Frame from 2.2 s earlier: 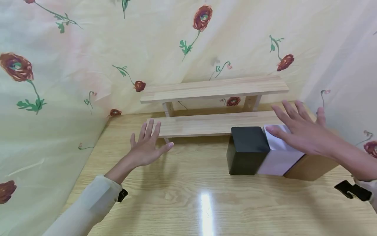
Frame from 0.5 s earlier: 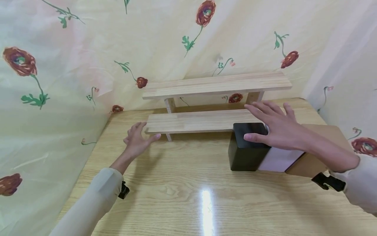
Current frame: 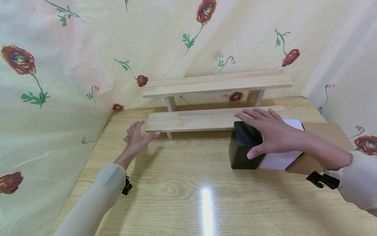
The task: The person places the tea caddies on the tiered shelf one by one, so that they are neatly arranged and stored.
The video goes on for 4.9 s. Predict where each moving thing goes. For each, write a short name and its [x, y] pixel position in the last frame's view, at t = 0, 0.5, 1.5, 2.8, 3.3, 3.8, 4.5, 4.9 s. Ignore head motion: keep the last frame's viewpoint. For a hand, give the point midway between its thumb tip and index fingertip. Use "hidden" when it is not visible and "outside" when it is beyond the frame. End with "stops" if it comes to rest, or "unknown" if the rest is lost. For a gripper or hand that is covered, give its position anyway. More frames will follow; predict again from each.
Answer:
black tea caddy: [247, 146] [247, 146] [247, 144] [237, 135] [232, 133] [219, 128] [195, 112] [186, 107]
right hand: [247, 135] [244, 142] [244, 140] [232, 129] [225, 126] [211, 120] [188, 105] [179, 97]

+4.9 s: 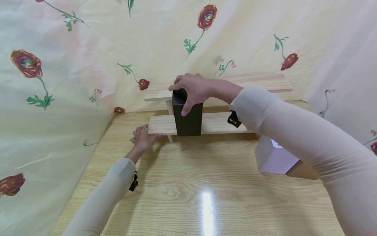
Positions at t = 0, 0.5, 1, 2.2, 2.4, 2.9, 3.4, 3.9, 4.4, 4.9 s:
right hand: [181, 102] [178, 98] [180, 98] [193, 92] [202, 92] [224, 101] [250, 112] [274, 124] [282, 138] [282, 140]

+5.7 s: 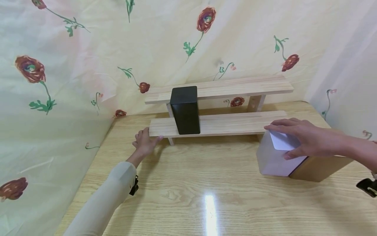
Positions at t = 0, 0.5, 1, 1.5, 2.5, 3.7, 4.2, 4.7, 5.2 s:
white tea caddy: [282, 151] [276, 148] [271, 145] [265, 143] [248, 124] [227, 109] stops
right hand: [280, 144] [276, 142] [269, 138] [263, 132] [245, 112] [221, 95] [221, 96] [227, 96] [256, 100]

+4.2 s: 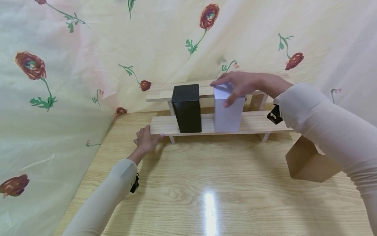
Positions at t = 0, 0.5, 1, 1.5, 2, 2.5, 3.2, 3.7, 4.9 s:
gold-brown tea caddy: [311, 161] [311, 161] [311, 161] [311, 161] [311, 161] [311, 161] [311, 161] [330, 151] [317, 137]
right hand: [223, 95] [230, 94] [260, 99] [281, 108] [301, 118] [322, 132] [325, 138] [323, 138] [309, 126]

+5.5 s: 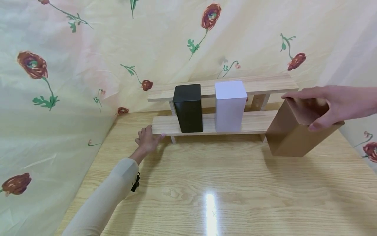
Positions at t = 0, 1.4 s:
gold-brown tea caddy: [302, 126] [276, 104]
right hand: [304, 111] [274, 87]

